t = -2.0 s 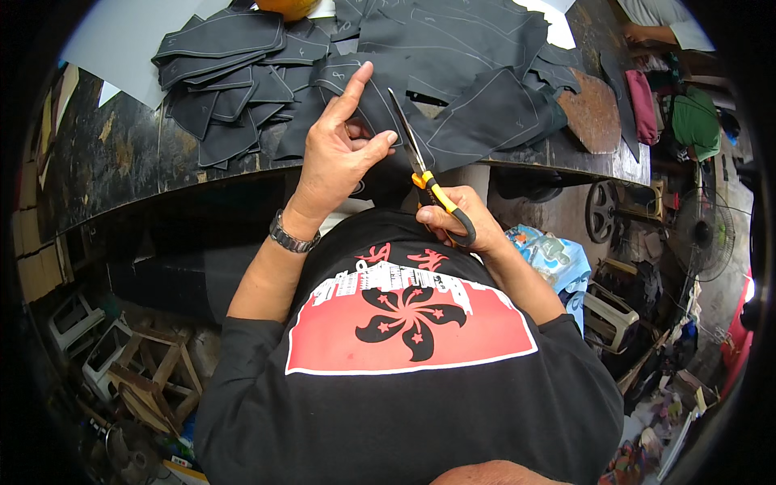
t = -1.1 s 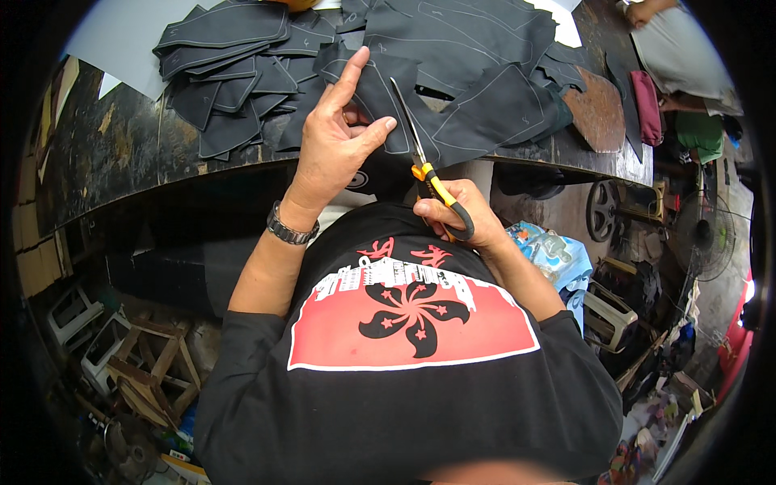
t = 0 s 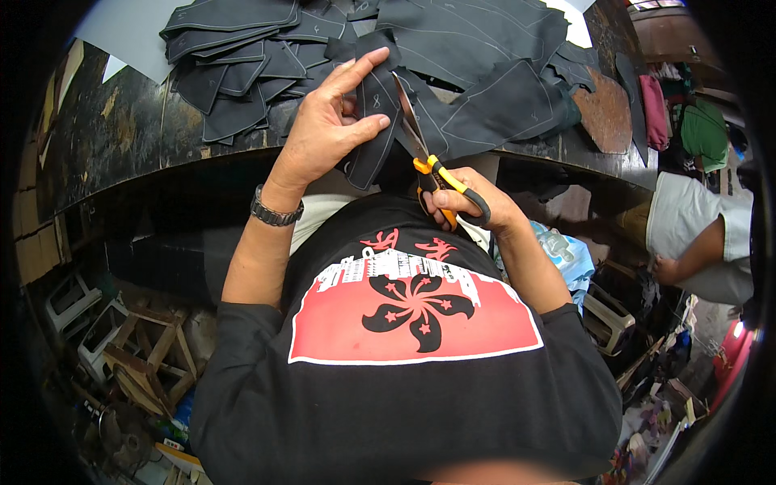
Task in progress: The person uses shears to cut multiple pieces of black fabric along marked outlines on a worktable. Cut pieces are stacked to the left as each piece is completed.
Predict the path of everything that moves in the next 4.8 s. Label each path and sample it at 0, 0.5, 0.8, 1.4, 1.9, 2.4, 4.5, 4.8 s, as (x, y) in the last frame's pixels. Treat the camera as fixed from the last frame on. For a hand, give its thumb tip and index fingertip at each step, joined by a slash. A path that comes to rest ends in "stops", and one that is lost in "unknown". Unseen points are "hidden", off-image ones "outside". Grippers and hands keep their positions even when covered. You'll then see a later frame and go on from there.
yellow and black shears: (427, 161) (428, 161) (428, 163) (429, 163) (421, 149) (429, 145) (510, 162) (484, 220)
narrow black fabric piece: (375, 119) (374, 120) (372, 119) (374, 103) (383, 117) (395, 128) (236, 22) (236, 22)
wide fan-shaped black fabric piece: hidden hidden hidden hidden hidden hidden (369, 109) (386, 111)
left hand: (386, 123)/(385, 55) (387, 125)/(383, 55) (384, 125)/(381, 53) (378, 109)/(362, 54) (384, 125)/(374, 69) (396, 142)/(394, 84) (442, 162)/(474, 132) (395, 214)/(401, 202)
right hand: (429, 196)/(431, 207) (424, 200)/(430, 201) (423, 202)/(435, 208) (421, 202)/(437, 213) (412, 187)/(422, 201) (422, 182)/(433, 196) (489, 179)/(476, 195) (486, 257)/(485, 256)

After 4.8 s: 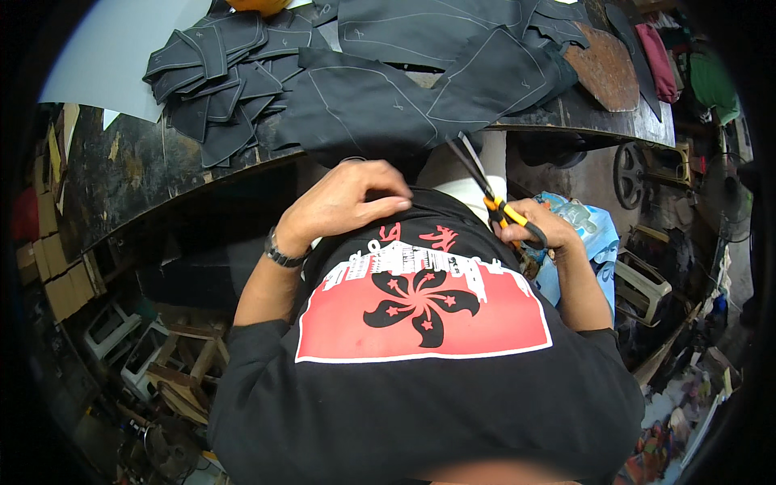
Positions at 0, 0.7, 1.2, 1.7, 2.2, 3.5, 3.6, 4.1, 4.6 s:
yellow and black shears: (492, 200) (486, 193) (479, 188) (474, 187) (477, 184) (468, 175) (464, 172) (465, 179) (443, 158)
black fabric sheet with marked outlines: (500, 76) (500, 81) (491, 82) (491, 83) (493, 81) (486, 83) (484, 82) (483, 83) (477, 88)
wide fan-shaped black fabric piece: (370, 107) (377, 123) (370, 121) (372, 123) (378, 129) (372, 130) (369, 130) stops
black fabric scrap with white circle logo: hidden (361, 182) (355, 182) (355, 186) (359, 190) (350, 192) (348, 192) (346, 192) (339, 194)
left hand: (397, 207)/(401, 194) (376, 181)/(370, 167) (370, 181)/(364, 160) (371, 184)/(366, 158) (373, 190)/(365, 158) (367, 189)/(361, 164) (366, 190)/(359, 165) (364, 189)/(359, 168) (359, 190)/(353, 165)
right hand: (497, 239)/(499, 237) (494, 229)/(492, 233) (481, 220)/(487, 228) (477, 222)/(486, 228) (486, 215)/(484, 227) (473, 208)/(483, 220) (471, 205)/(482, 218) (463, 212)/(483, 223) (445, 190)/(471, 204)

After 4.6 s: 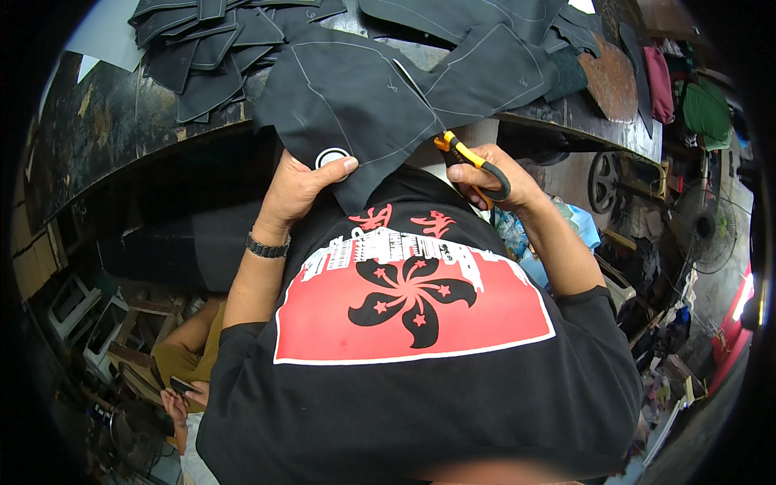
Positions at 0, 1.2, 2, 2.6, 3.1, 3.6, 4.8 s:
yellow and black shears: (445, 138) (438, 121) (451, 121) (450, 118) (450, 119) (449, 111) (451, 88)
black fabric sheet with marked outlines: (492, 73) (510, 68) stops
wide fan-shaped black fabric piece: (364, 97) (375, 92) (361, 71) (378, 82) (378, 86) (378, 89) (382, 106)
black fabric scrap with white circle logo: (332, 162) (321, 157) (296, 131) (300, 136) (297, 136) (296, 140) (302, 143)
left hand: (350, 161)/(346, 133) (340, 131)/(338, 109) (329, 81)/(325, 66) (342, 89)/(343, 55) (344, 95)/(348, 63) (342, 101)/(348, 64) (352, 110)/(357, 79)
right hand: (444, 171)/(466, 189) (445, 150)/(444, 171) (447, 161)/(461, 175) (452, 158)/(462, 172) (448, 159)/(463, 172) (443, 152)/(464, 165) (450, 128)/(474, 139)

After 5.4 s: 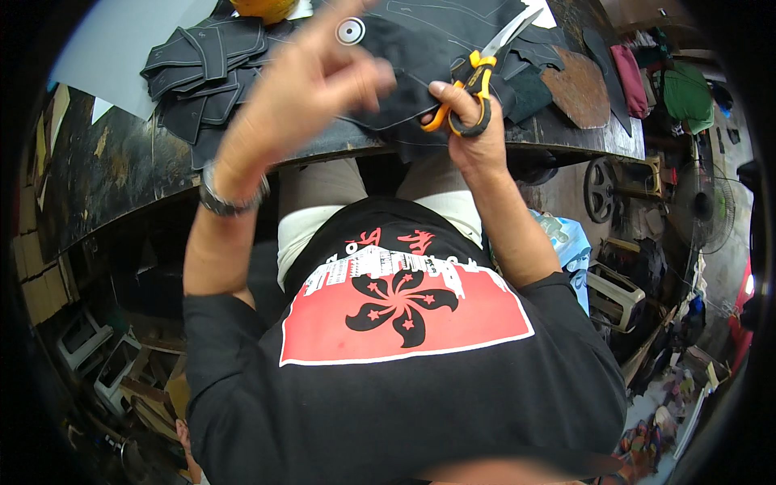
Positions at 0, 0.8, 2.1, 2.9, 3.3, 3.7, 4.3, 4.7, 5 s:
yellow and black shears: (481, 63) (446, 155) (440, 173) (436, 166) (433, 167) (428, 166) (428, 173) (421, 160) (423, 168)
wide fan-shaped black fabric piece: (388, 85) (359, 62) (350, 90) (349, 94) (356, 105) (362, 111) (357, 109) (361, 119) (362, 117)
black fabric scrap with white circle logo: (350, 32) (367, 21) (368, 32) (374, 37) (394, 58) (401, 66) (389, 59) stops
left hand: (385, 85)/(384, 18) (397, 93)/(388, 43) (407, 121)/(385, 75) (410, 131)/(390, 81) (378, 126)/(360, 72) (384, 132)/(373, 84) (383, 135)/(363, 86) (384, 144)/(364, 96) (380, 138)/(364, 96)
right hand: (437, 82)/(440, 84) (442, 191)/(434, 196) (430, 208)/(444, 216) (429, 197)/(442, 213) (435, 195)/(446, 214) (423, 198)/(430, 210) (419, 207)/(432, 217) (414, 189)/(425, 209) (407, 198)/(426, 217)

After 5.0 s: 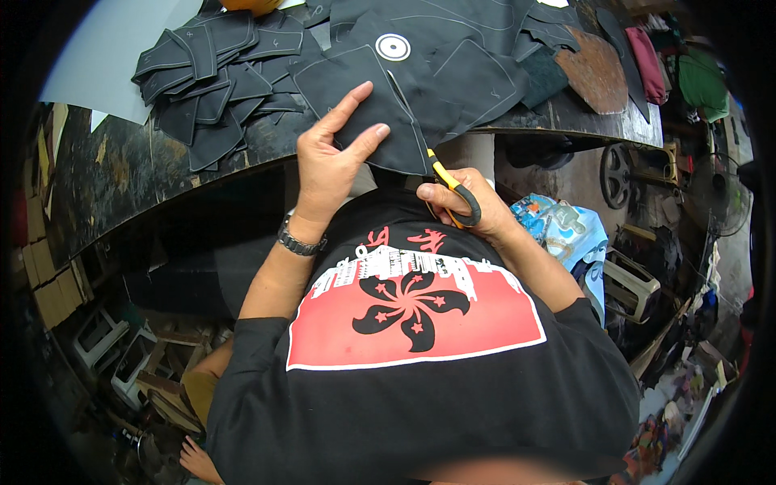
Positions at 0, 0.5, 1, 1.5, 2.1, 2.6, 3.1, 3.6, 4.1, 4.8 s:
yellow and black shears: (432, 158) (422, 145) (420, 149) (419, 141) (418, 125) (431, 133) (429, 123) (427, 123) (427, 129) (429, 109)
wide fan-shaped black fabric piece: (364, 107) (362, 113) (361, 111) (362, 116) (366, 115) (357, 115) (368, 53) (343, 59) (336, 61) (332, 68)
left hand: (384, 128)/(365, 84) (377, 124)/(353, 72) (377, 125)/(352, 73) (376, 129)/(353, 77) (381, 135)/(358, 79) (366, 137)/(370, 83) (375, 90)/(387, 63) (365, 81)/(391, 76) (360, 79)/(387, 72) (359, 95)/(366, 74)
right hand: (415, 191)/(436, 209) (416, 170)/(424, 197) (408, 179)/(425, 201) (406, 175)/(426, 195) (402, 152)/(418, 173) (436, 165)/(439, 185) (424, 153)/(425, 176) (416, 160)/(419, 167) (412, 164)/(424, 178) (424, 138)/(429, 160)

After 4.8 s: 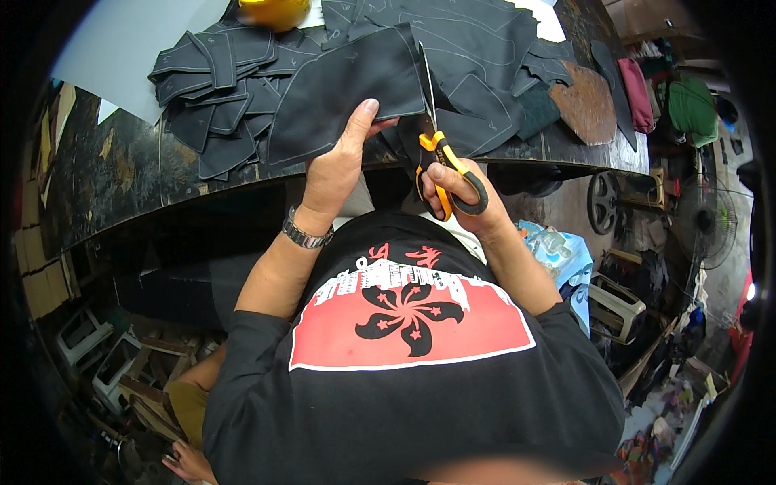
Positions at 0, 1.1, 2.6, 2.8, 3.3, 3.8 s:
yellow and black shears: (433, 138) (436, 143) (442, 153) (446, 150) (477, 120) (469, 130)
wide fan-shaped black fabric piece: (346, 92) (350, 107) (356, 121) (361, 127) (372, 142) (379, 155)
left hand: (369, 121)/(376, 101) (372, 146)/(378, 118) (375, 166)/(382, 131) (378, 170)/(387, 139) (398, 179)/(399, 161) (412, 193)/(410, 170)
right hand: (428, 166)/(430, 186) (430, 172)/(432, 188) (438, 183)/(446, 201) (440, 178)/(443, 200) (448, 160)/(445, 168) (438, 163)/(432, 169)

